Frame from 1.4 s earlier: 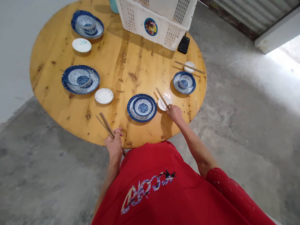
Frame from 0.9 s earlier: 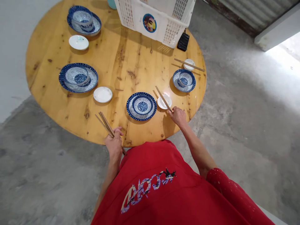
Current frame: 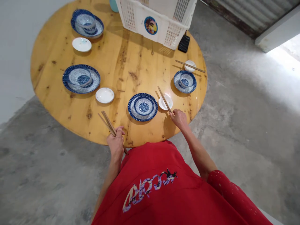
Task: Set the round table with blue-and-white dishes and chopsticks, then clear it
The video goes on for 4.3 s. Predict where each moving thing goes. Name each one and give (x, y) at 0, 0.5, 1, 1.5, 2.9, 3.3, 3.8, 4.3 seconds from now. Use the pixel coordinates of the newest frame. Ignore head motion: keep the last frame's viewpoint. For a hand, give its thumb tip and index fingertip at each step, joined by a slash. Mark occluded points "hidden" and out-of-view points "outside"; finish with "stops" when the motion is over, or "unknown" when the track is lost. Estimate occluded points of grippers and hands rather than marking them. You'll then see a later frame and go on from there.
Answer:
pair of brown wooden chopsticks: (114, 131) (123, 124) (123, 129) (128, 130) (5, 180) (22, 145) (41, 124) (27, 103)
pair of brown wooden chopsticks: (112, 132) (122, 126) (120, 131) (121, 132) outside outside (13, 108) (13, 80)
left hand: (123, 128)/(124, 128) (120, 116)/(127, 115) (118, 120)/(124, 119) (117, 121)/(124, 119) outside outside/(8, 137) (26, 102)/(42, 107) (23, 79)/(39, 85)
right hand: (172, 113)/(174, 114) (134, 127)/(136, 130) (124, 137)/(129, 140) (132, 139)/(137, 143) (19, 195)/(44, 191) (45, 152)/(51, 155) (44, 132)/(56, 137) (24, 109)/(32, 112)

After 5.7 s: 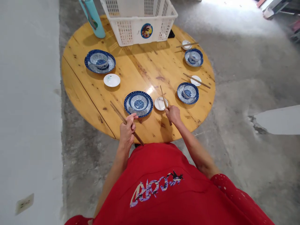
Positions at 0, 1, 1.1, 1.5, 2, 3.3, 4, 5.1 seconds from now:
pair of brown wooden chopsticks: (127, 124) (117, 131) (116, 132) (116, 132) (114, 132) (119, 128) (119, 129) (117, 131)
left hand: (134, 117)/(136, 114) (124, 125)/(126, 123) (122, 125)/(125, 123) (121, 125)/(124, 124) (120, 125)/(123, 123) (125, 121)/(127, 121) (124, 122)/(127, 121) (122, 123)/(125, 122)
right hand: (166, 109)/(167, 112) (161, 108)/(163, 107) (161, 108)/(163, 107) (162, 107)/(165, 106) (166, 105)/(165, 106) (164, 120)/(164, 123) (161, 116)/(163, 120) (161, 105)/(162, 107)

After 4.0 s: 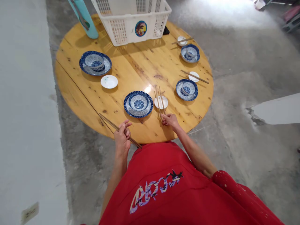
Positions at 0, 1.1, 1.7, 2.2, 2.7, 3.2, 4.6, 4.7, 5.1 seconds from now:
left hand: (126, 123)/(128, 122) (124, 125)/(127, 123) (123, 125)/(126, 124) (123, 125)/(125, 124) (122, 126)/(124, 124) (122, 124)/(125, 122) (120, 120)/(125, 118) (121, 118)/(127, 115) (120, 118)/(129, 116)
right hand: (162, 115)/(164, 119) (161, 104)/(162, 106) (162, 105)/(162, 106) (162, 105)/(162, 106) (163, 105)/(163, 106) (165, 107)/(165, 106) (155, 107)/(156, 106) (145, 116)/(146, 117) (132, 139)/(136, 142)

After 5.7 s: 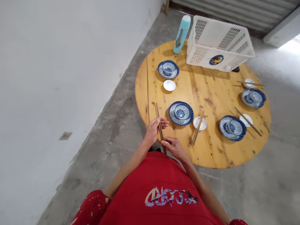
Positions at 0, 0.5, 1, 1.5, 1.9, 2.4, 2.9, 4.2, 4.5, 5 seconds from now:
pair of brown wooden chopsticks: (161, 129) (167, 139) (153, 131) (116, 112) (119, 100) (137, 85) (148, 79) (167, 84) (166, 85) (166, 82)
left hand: (160, 117)/(165, 120) (165, 128)/(169, 129) (151, 119)/(156, 121) (114, 100)/(121, 105) (119, 91)/(122, 96) (139, 77)/(140, 82) (153, 72)/(152, 77) (154, 77)/(153, 80) (153, 78)/(153, 82) (155, 81)/(154, 83)
right hand: (161, 141)/(164, 147) (169, 152)/(171, 157) (155, 143)/(158, 149) (114, 123)/(118, 131) (116, 109)/(119, 116) (131, 92)/(132, 99) (143, 83)/(144, 87) (164, 84)/(164, 87) stops

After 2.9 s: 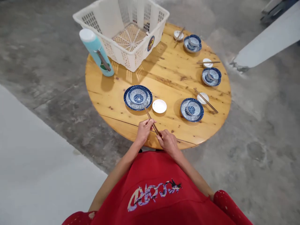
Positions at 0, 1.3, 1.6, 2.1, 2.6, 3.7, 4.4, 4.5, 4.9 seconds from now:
pair of brown wooden chopsticks: (155, 127) (159, 106) stops
right hand: (158, 135)/(159, 135) (158, 110)/(160, 111) stops

